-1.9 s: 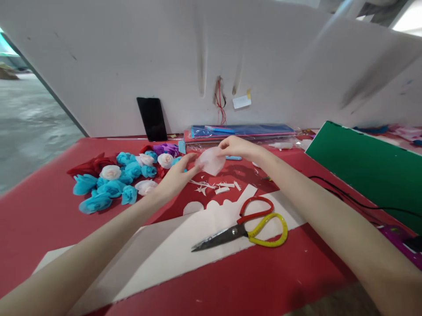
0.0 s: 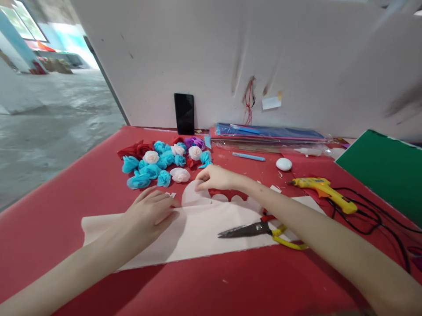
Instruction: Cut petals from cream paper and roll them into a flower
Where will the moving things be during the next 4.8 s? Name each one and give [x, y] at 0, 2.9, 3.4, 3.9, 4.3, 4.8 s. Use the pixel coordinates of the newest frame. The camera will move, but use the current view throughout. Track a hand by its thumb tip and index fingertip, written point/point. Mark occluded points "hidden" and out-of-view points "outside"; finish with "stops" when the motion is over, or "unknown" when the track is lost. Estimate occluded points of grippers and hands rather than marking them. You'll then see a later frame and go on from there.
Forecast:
thin metal wire: hidden hidden hidden hidden [248, 164] [254, 190]
left hand: [174, 207]/[177, 214] [199, 250]/[227, 237] [204, 247]/[227, 237] [203, 246]/[226, 236] [201, 249]/[227, 236] [214, 225]/[227, 223]

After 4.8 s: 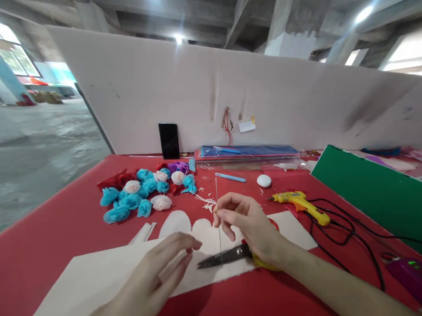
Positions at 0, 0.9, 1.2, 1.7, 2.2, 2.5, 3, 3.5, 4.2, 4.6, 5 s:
thin metal wire: [218, 215] [204, 237] [208, 256] [207, 257] [205, 257] [205, 255] [205, 255] [205, 253] [202, 217] [202, 219] [203, 227]
left hand: [186, 255]/[199, 251] [193, 216]/[187, 232] [206, 235]/[202, 250] [208, 244]/[206, 252] [210, 246]/[205, 255] [210, 247]/[205, 257] [208, 241]/[204, 257] [204, 233]/[203, 244] [200, 224]/[202, 231] [201, 223]/[198, 239] [201, 227]/[198, 241]
right hand: [218, 214]/[218, 215] [208, 223]/[215, 233] [217, 225]/[227, 239] [215, 231]/[222, 247] [222, 235]/[220, 244] [217, 236]/[216, 245] [218, 232]/[215, 242] [211, 234]/[208, 242] [213, 226]/[194, 228] [213, 229]/[194, 233] [217, 237]/[197, 233]

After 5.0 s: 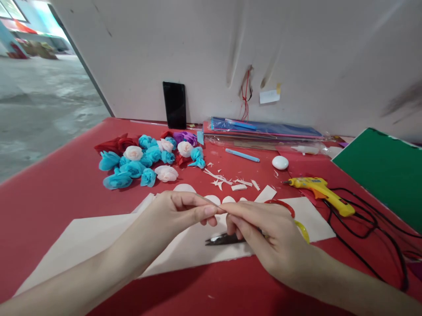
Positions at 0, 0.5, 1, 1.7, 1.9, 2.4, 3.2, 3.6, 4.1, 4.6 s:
thin metal wire: [220, 209] [246, 184] [255, 189] [256, 189] [255, 188] [255, 189] [254, 188] [254, 190] [248, 195] hidden
left hand: [217, 208]/[212, 223] [221, 207]/[217, 226] [242, 202]/[251, 201] [243, 201]/[247, 202] [244, 203]/[247, 207] [245, 199]/[251, 203] [244, 196]/[249, 200] [245, 197]/[246, 201] [243, 197]/[249, 195] [245, 199]/[247, 202]
right hand: [238, 223]/[215, 217] [258, 184]/[248, 191] [264, 199]/[250, 188] [262, 201]/[248, 188] [263, 199]/[250, 187] [263, 201]/[249, 189] [264, 199]/[250, 188] [265, 196]/[253, 194] [247, 197]/[252, 204] [294, 186]/[284, 180]

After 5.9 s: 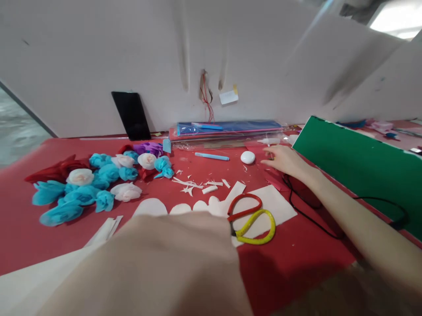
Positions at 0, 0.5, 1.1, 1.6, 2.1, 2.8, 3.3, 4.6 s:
small cream paper petal: hidden hidden hidden hidden hidden hidden [213, 196] [186, 184]
white oval case: [248, 157] [239, 147] [243, 152] stops
right hand: [263, 159]/[264, 153] [240, 148]/[242, 144] [221, 193]/[216, 195] [227, 192]/[217, 194] [226, 194]/[217, 196] [225, 199]/[216, 202] [225, 198]/[214, 203] [220, 211]/[195, 195]

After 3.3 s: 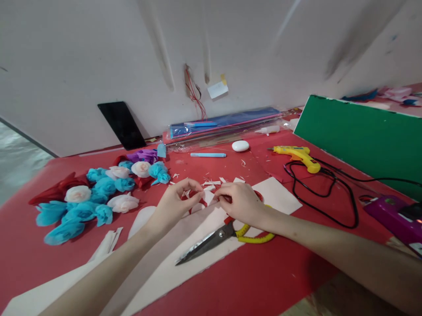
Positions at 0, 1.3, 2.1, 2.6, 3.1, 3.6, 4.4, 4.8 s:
small cream paper petal: [209, 197] [144, 200] [154, 235] [155, 225] [158, 216] [162, 220] [163, 222] [153, 234]
left hand: [203, 191]/[200, 193] [112, 203]/[125, 195] [143, 240]/[146, 238] [143, 226]/[155, 222] [129, 212]/[149, 206] [124, 209]/[146, 199] [145, 220]/[158, 213] [149, 236]/[151, 252]
right hand: [222, 198]/[212, 203] [194, 222]/[162, 209] [177, 242]/[173, 264] [178, 234]/[165, 259] [182, 232]/[167, 247] [177, 237]/[167, 253] [180, 237]/[167, 254] [171, 245]/[162, 274]

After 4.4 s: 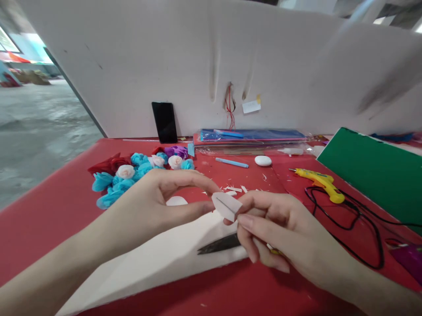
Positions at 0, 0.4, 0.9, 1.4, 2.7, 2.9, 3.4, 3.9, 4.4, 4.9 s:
left hand: [211, 202]/[222, 199] [221, 213]/[228, 223] [227, 208]/[225, 214] [227, 209]/[228, 216] [216, 211]/[226, 225] [219, 205]/[226, 217] [220, 201]/[228, 206] [225, 201]/[209, 194] [224, 204]/[214, 191] [223, 202]/[217, 189]
right hand: [237, 221]/[234, 229] [233, 224]/[232, 242] [230, 219]/[230, 232] [233, 213]/[235, 227] [229, 212]/[236, 224] [231, 210]/[238, 226] [231, 211]/[234, 221] [231, 215]/[233, 221] [229, 213]/[231, 222] [227, 213]/[228, 219]

